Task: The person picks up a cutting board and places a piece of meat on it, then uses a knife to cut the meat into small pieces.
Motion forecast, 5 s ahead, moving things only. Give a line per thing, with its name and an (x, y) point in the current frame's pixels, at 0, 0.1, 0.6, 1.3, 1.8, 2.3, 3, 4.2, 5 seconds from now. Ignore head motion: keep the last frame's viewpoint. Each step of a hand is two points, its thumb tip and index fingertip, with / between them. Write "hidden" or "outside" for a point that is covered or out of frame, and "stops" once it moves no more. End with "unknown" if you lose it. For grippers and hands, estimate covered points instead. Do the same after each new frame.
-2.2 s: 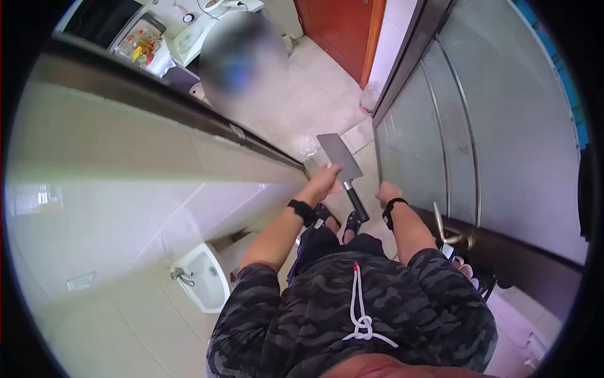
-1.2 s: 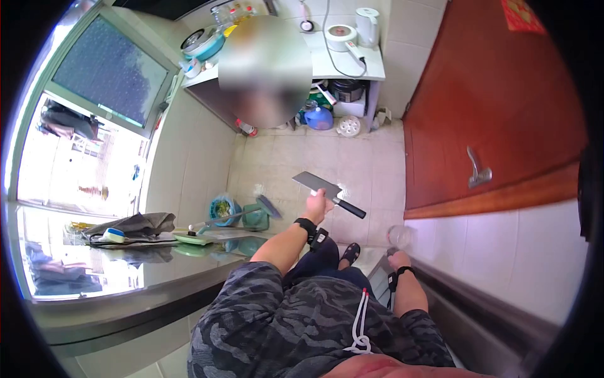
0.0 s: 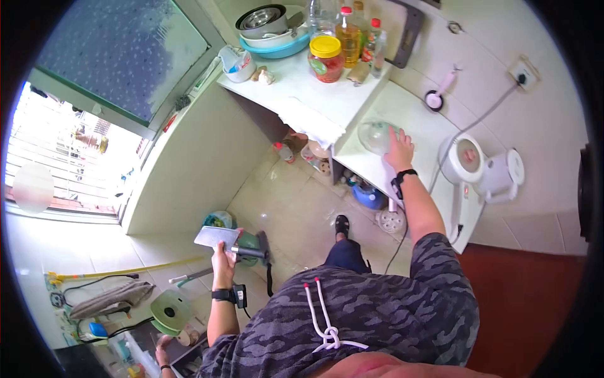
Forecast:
cleaver with black handle: (225, 241) (223, 241) (231, 256) (231, 274) (224, 264) (215, 249) (209, 220) (223, 209) (240, 211)
piece of raw pork: hidden hidden hidden hidden hidden hidden (220, 213) (236, 204) (250, 217)
crumpled clear plastic bag: (377, 136) (376, 134) (303, 179) (207, 228) (213, 222) stops
cream cutting board with gray rim: (373, 26) (373, 26) (373, 26) (373, 26) (373, 26) (373, 26) (361, 22) (430, 55) (393, 221)
left hand: (220, 240)/(225, 237) (220, 241)/(226, 239) (226, 256)/(233, 255) (220, 277)/(223, 276) (213, 266)/(216, 267) (213, 253)/(215, 248) (208, 222)/(214, 218) (220, 208)/(225, 206) (235, 218)/(240, 212)
right hand: (391, 151)/(391, 128) (389, 150)/(388, 129) (320, 188)/(317, 173) (208, 228)/(203, 220) (221, 218)/(225, 216) (253, 170)/(255, 170) (403, 38)/(416, 40) (479, 89)/(478, 95) (443, 264)/(430, 274)

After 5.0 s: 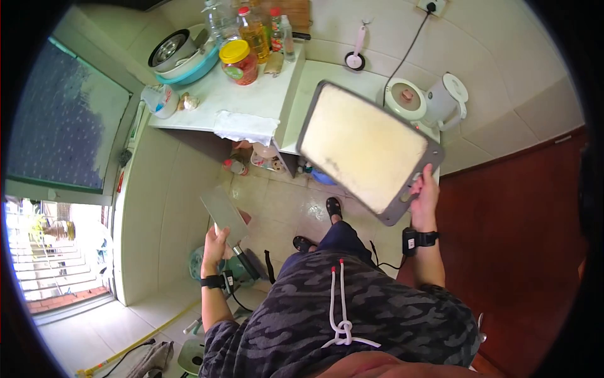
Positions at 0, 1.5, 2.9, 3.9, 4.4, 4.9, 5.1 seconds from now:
cleaver with black handle: (227, 223) (340, 147) (339, 144) (405, 158) (407, 152) (393, 148) (394, 152)
piece of raw pork: (240, 223) (354, 144) (349, 139) (353, 145) (363, 128) (349, 138) (351, 141)
cream cutting board with gray rim: (368, 151) (340, 164) (344, 150) stops
black power cord: (393, 76) (393, 76) (398, 112) (394, 95) stops
left hand: (227, 229)/(228, 223) (345, 152)/(349, 154) (335, 170)/(339, 175) (361, 131)/(350, 128) (357, 117)/(349, 117) (334, 128)/(323, 113) (334, 137)/(328, 127)
right hand: (430, 163)/(424, 178) (399, 172)/(390, 175) (436, 169)/(432, 173) (398, 179)/(402, 188) (402, 172)/(405, 181) stops

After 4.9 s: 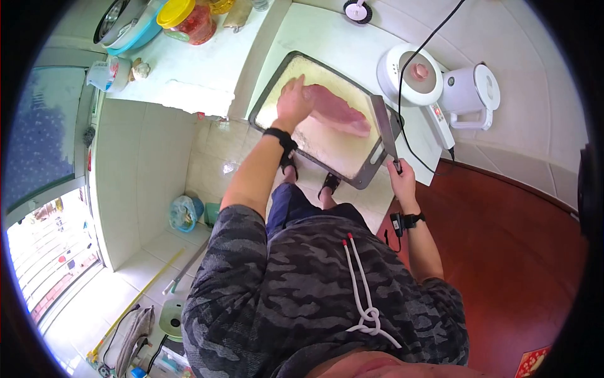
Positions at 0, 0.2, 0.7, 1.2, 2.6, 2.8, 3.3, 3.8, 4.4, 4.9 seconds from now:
cleaver with black handle: (387, 132) (387, 137) (392, 150) (390, 136) (329, 84) (322, 78) (313, 64) (319, 44) (343, 107) (319, 71)
left hand: (314, 97)/(302, 75) (312, 109)/(307, 93) (330, 100)/(330, 107) (338, 144)/(336, 148) (312, 95)/(306, 80) (311, 95)/(306, 80) (312, 97)/(308, 82) stops
right hand: (388, 161)/(395, 171) (388, 165)/(394, 175) (390, 179)/(394, 187) (390, 168)/(395, 175) (339, 104)/(347, 106) (330, 94)/(340, 97) (317, 82)/(327, 86) (318, 63)/(328, 68) (353, 130)/(363, 134) (324, 91)/(335, 96)

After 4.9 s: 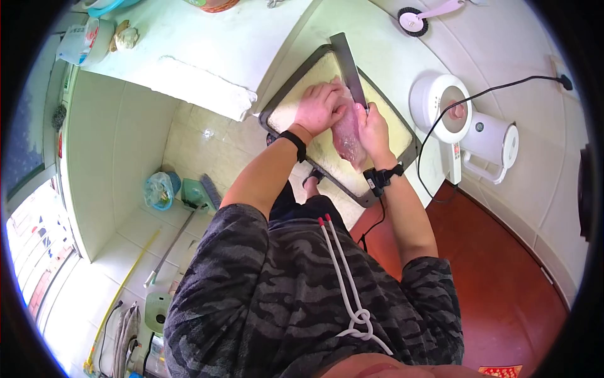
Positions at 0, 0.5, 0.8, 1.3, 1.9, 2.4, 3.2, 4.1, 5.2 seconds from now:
cleaver with black handle: (350, 74) (362, 89) (353, 85) (342, 67) (373, 57) (370, 129) (353, 89) (354, 105) (366, 111)
piece of raw pork: (347, 130) (351, 130) (348, 129) (347, 128) (351, 127) (352, 137) (350, 136) (355, 142) (352, 141)
left hand: (342, 109)/(341, 93) (340, 109)/(342, 92) (341, 109)/(342, 93) (340, 109)/(341, 94) (342, 108)/(342, 92) (341, 116)/(346, 106) (347, 126)/(342, 107) (348, 130)/(354, 125) (338, 138)/(341, 135)
right hand: (358, 105)/(365, 110) (371, 124)/(377, 125) (363, 118)/(371, 121) (355, 98)/(362, 102) (377, 90)/(378, 96) (383, 164)/(386, 156) (366, 121)/(370, 123) (374, 132)/(379, 132) (387, 142)/(392, 144)

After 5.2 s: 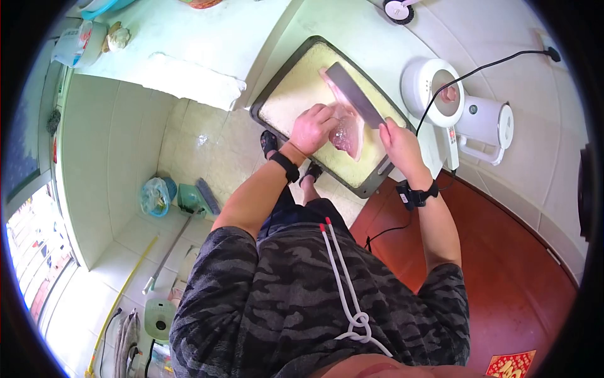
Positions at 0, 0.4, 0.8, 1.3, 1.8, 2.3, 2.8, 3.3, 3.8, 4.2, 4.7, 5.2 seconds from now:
cleaver with black handle: (357, 97) (360, 120) (353, 115) (372, 143) (371, 146) (373, 160) (370, 162) (374, 150) (393, 139) (404, 168) (408, 157) (353, 117)
piece of raw pork: (345, 128) (343, 131) (338, 130) (331, 112) (341, 117) (344, 121) (344, 120) (343, 116) (360, 130) (334, 137) (356, 123) (362, 121)
left hand: (331, 126)/(334, 123) (330, 130)/(333, 127) (319, 122)/(324, 119) (343, 153)/(354, 142) (351, 149)/(356, 144) (356, 150)/(361, 143) (357, 146)/(361, 142) (358, 142)/(361, 139) (357, 105)/(369, 95) (337, 133)/(329, 123) (342, 140)/(323, 130) (333, 109)/(324, 98)
right hand: (380, 127)/(386, 129) (385, 144)/(391, 144) (378, 145)/(383, 144) (378, 176)/(379, 180) (370, 179)/(373, 172) (365, 192)/(369, 186) (372, 195)/(376, 192) (381, 179)/(384, 176) (398, 170)/(399, 170) (405, 197)/(404, 196) (406, 188)/(407, 189) (366, 149)/(370, 151)

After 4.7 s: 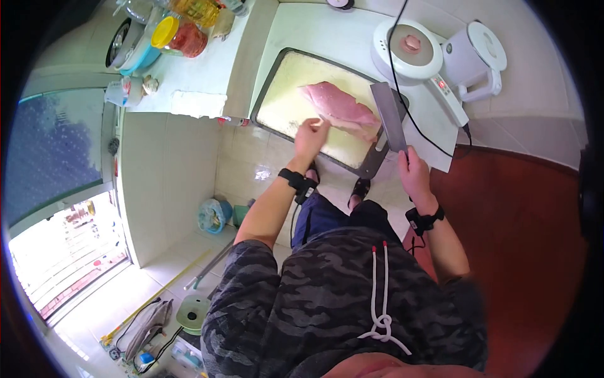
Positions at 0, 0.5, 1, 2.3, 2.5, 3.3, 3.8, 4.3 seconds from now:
cleaver with black handle: (390, 119) (320, 98) (309, 95) (319, 57) (325, 90) (322, 107) (319, 93) (313, 95)
piece of raw pork: (340, 107) (339, 102) (333, 103) (323, 101) (323, 107) (334, 103) (334, 101) (330, 98)
left hand: (328, 124)/(315, 121) (310, 99)/(305, 94) (310, 93)/(305, 88) (306, 104)/(301, 98) (304, 104)/(299, 97) (324, 113)/(314, 108) stops
right hand: (400, 153)/(404, 155) (338, 121)/(345, 123) (319, 116)/(328, 118) (323, 78)/(327, 80) (338, 111)/(345, 109) (341, 131)/(345, 129) (336, 114)/(342, 114) (331, 113)/(336, 111)

